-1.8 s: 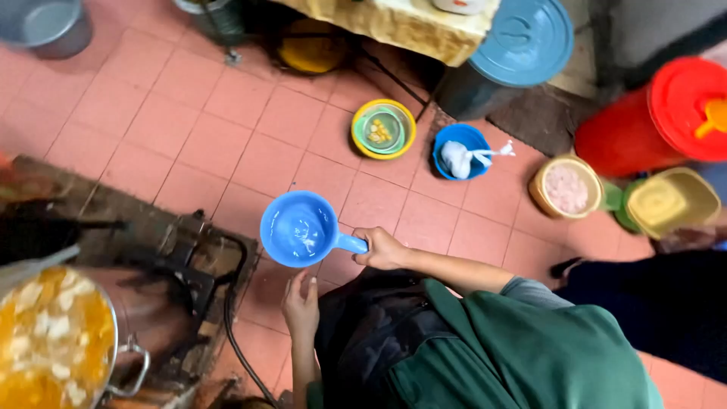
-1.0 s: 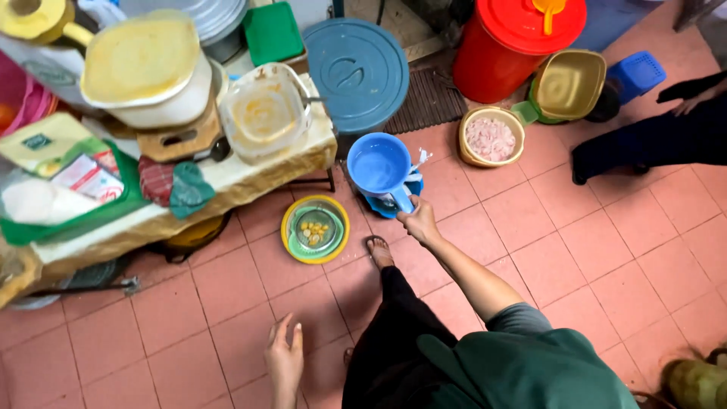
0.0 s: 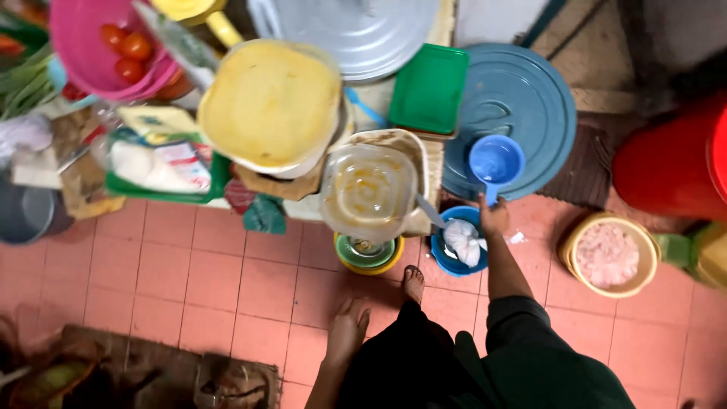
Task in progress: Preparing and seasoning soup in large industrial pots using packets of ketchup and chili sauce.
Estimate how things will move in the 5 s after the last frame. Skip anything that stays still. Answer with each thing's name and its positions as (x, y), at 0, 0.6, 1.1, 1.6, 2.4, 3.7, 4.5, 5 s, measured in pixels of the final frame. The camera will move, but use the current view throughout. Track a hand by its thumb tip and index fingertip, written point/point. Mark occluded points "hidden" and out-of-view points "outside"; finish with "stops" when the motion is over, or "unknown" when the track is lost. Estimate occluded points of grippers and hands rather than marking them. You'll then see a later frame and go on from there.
blue plastic water dipper: (496, 160) (427, 244) (427, 244) hidden hidden hidden hidden hidden
small white plastic bag: (23, 134) (23, 134) (23, 134) (23, 134) (42, 125) outside (3, 124) outside
red-handled knife: (80, 151) (80, 151) (80, 151) (80, 151) (106, 156) (128, 146) stops
left hand: (367, 310)/(365, 296) (243, 364)/(238, 348) (142, 356)/(137, 342) (7, 262)/(2, 249) (34, 142)/(23, 107) outside (8, 125)/(10, 113) outside
right hand: (478, 194)/(496, 196) (396, 276)/(401, 271) (191, 278)/(191, 272) (77, 211)/(76, 204) (103, 164)/(103, 149) outside outside outside

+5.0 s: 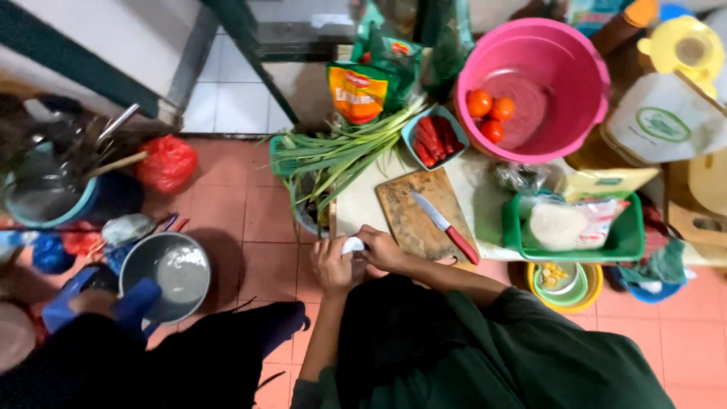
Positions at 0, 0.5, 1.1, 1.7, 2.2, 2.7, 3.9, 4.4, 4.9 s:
small white plastic bag: (353, 248) (303, 276) outside outside outside outside hidden hidden hidden
red-handled knife: (445, 227) (445, 227) (445, 227) (445, 227) (445, 227) (445, 227) (445, 227) (445, 227) (466, 246)
left hand: (347, 249)/(344, 237) (308, 294)/(290, 281) outside outside outside outside outside/(283, 397) (340, 278)/(347, 267) (419, 185)/(421, 170)
right hand: (356, 254)/(350, 241) (310, 275)/(305, 269) outside outside outside outside outside/(299, 400) (381, 296)/(392, 284) (471, 264)/(478, 246)

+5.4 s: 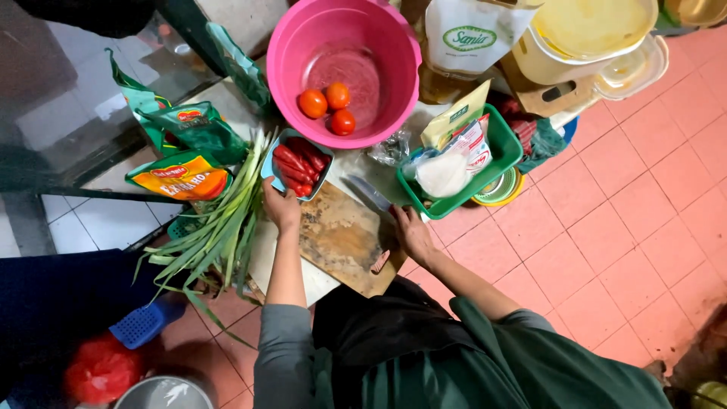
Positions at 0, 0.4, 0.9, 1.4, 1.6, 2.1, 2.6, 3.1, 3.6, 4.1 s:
red-handled knife: (384, 204) (382, 188) (388, 187) (392, 191) (395, 195) (395, 195) (395, 195) hidden hidden hidden
wooden cutting board: (346, 236) (346, 236) (346, 236) (346, 236) (350, 239) (343, 245) (291, 267) stops
orange and green extra hot chili sauce pouch: (182, 180) (182, 180) (182, 180) (182, 180) (182, 180) (182, 180) (184, 206) (131, 222) (57, 240) (57, 240)
green ketchup pouch: (141, 105) (141, 105) (141, 105) (141, 105) (141, 105) (141, 105) (141, 105) (162, 124) (77, 137) (95, 177)
left hand: (290, 189)/(270, 178) (284, 198)/(269, 184) (292, 193)/(270, 180) (304, 219)/(298, 204) (316, 228)/(313, 213) (202, 181)/(185, 164) (181, 194)/(184, 187) (179, 198)/(174, 188) (142, 195)/(96, 188) (124, 192)/(130, 199)
right hand: (397, 225)/(394, 204) (394, 218)/(388, 195) (403, 220)/(396, 199) (406, 223)/(398, 204) (393, 244)/(392, 227) (353, 265)/(348, 252) (257, 171)/(244, 147) (142, 100)/(160, 91) (36, 93)/(65, 102) (5, 131)/outside

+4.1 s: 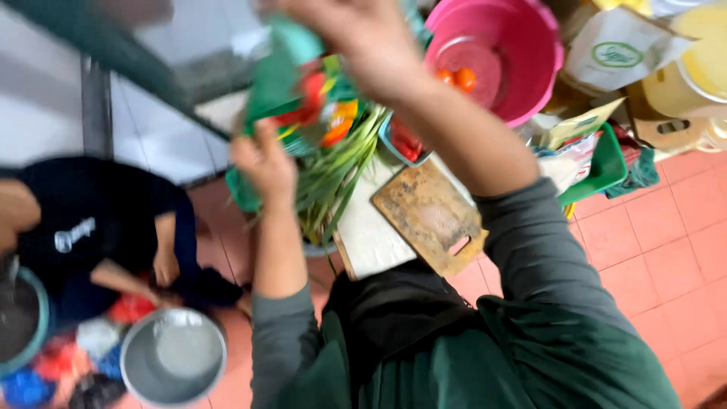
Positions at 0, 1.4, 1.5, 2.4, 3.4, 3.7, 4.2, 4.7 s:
green ketchup pouch: (290, 89) outside outside outside outside outside outside outside
left hand: (271, 117)/(268, 127) outside outside outside outside outside outside outside
right hand: (299, 9)/(277, 6) outside outside outside outside outside outside outside

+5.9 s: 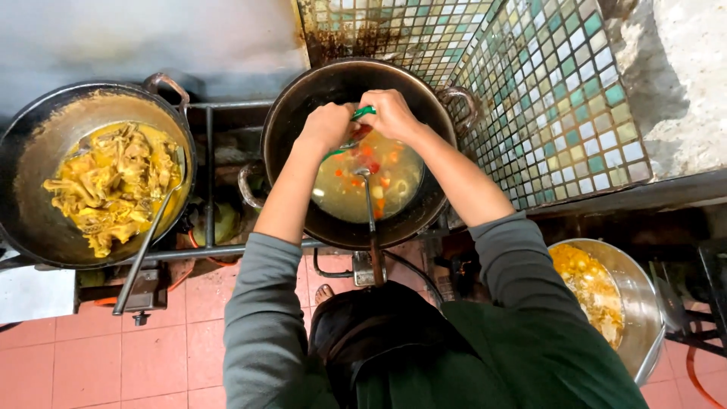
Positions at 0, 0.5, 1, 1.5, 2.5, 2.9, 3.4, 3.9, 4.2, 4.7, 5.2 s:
green ketchup pouch: (356, 125) (356, 122) (309, 134) (333, 142) (331, 143) (334, 143) (336, 134) (331, 131) stops
left hand: (357, 128)/(351, 113) (346, 119)/(345, 119) (328, 100)/(327, 103) (317, 115)/(317, 116) (322, 121)/(329, 118) (340, 135)/(335, 118) (334, 123)/(332, 112) (325, 115)/(327, 108) (329, 135)/(323, 113) (318, 118)/(321, 116) (321, 140)/(318, 123)
right hand: (362, 118)/(363, 108) (374, 114)/(365, 112) (339, 93)/(342, 97) (332, 104)/(336, 106) (352, 130)/(349, 126) (359, 133)/(358, 122) (353, 127)/(353, 117) (349, 121)/(344, 105) (347, 125)/(342, 109) (348, 135)/(340, 116) (342, 144)/(328, 112)

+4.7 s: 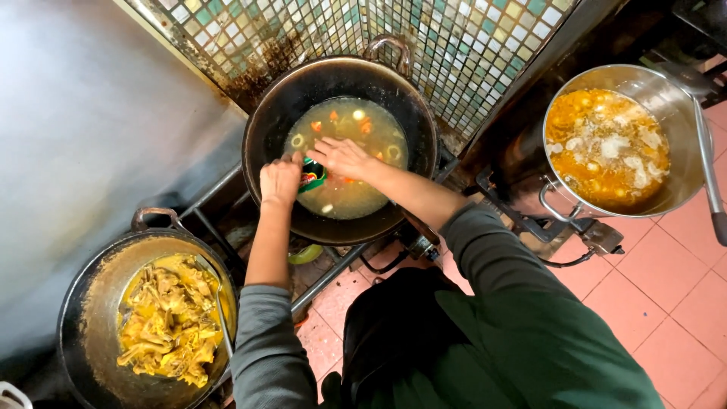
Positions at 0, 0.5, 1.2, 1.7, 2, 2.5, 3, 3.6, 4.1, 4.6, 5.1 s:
green ketchup pouch: (310, 174) (307, 171) (313, 176) (308, 168) (307, 170) (312, 164) (323, 180) (319, 199) (312, 213) (312, 225) (303, 220)
metal spatula with wooden handle: (411, 218) (411, 218) (411, 218) (411, 218) (411, 218) (411, 218) (411, 203) (430, 246) (417, 211) (444, 206) (395, 220)
left hand: (292, 165)/(293, 162) (308, 180)/(294, 169) (311, 168)/(302, 169) (306, 174)/(296, 166) (296, 174)/(298, 168) (316, 171)/(302, 175) (312, 193)/(309, 192) (315, 218)/(308, 227) (315, 230)/(303, 240) (317, 242)/(307, 253) (308, 237)/(298, 250)
right hand: (327, 159)/(308, 149) (327, 171)/(297, 154) (324, 166)/(321, 160) (317, 163)/(316, 161) (328, 157)/(316, 160) (369, 177)/(352, 160) (445, 220)/(438, 200) (449, 244)/(452, 242) (458, 219)/(457, 205) (469, 209)/(463, 190) (416, 212)/(410, 206)

